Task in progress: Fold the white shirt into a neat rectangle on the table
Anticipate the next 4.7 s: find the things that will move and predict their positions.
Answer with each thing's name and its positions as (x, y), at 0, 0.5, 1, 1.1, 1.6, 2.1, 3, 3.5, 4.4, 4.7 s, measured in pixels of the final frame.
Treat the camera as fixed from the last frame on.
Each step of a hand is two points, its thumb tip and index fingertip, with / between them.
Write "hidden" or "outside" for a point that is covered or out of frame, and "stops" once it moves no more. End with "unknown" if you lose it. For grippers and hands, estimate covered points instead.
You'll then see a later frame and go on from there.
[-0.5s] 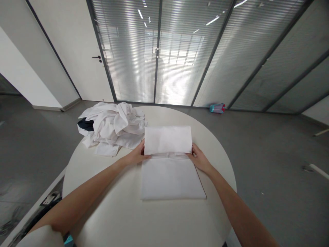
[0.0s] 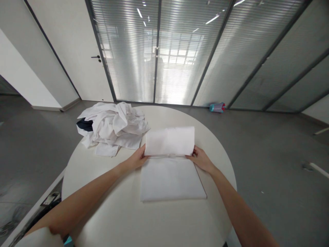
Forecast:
folded white shirt: (171, 164) (176, 174) (171, 171) (172, 171) (177, 173) (176, 172) (175, 173) (174, 173) (176, 174) (175, 171)
left hand: (152, 156)/(156, 144) (151, 160)/(160, 153) (151, 154)/(157, 151) (148, 155)/(156, 149) (174, 160)/(175, 153) (175, 174)/(174, 156) (175, 177)/(175, 156) (177, 189)/(175, 155) (171, 183)/(171, 157) (154, 188)/(166, 181)
right hand: (186, 155)/(185, 149) (194, 158)/(186, 153) (194, 158)/(184, 153) (196, 158)/(185, 153) (184, 156)/(182, 148) (174, 175)/(176, 157) (176, 171)/(175, 156) (171, 171)/(173, 155) (178, 170)/(181, 155) (178, 205)/(173, 178)

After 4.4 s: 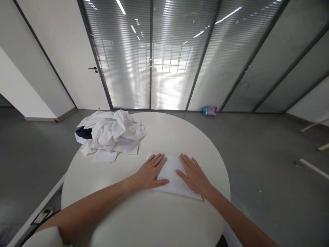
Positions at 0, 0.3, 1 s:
folded white shirt: (173, 176) (172, 173) (189, 128)
left hand: (169, 184)/(168, 160) (153, 190)/(164, 182) (150, 178)/(154, 174)
right hand: (176, 171)/(178, 157) (177, 205)/(170, 179) (183, 136)/(185, 131)

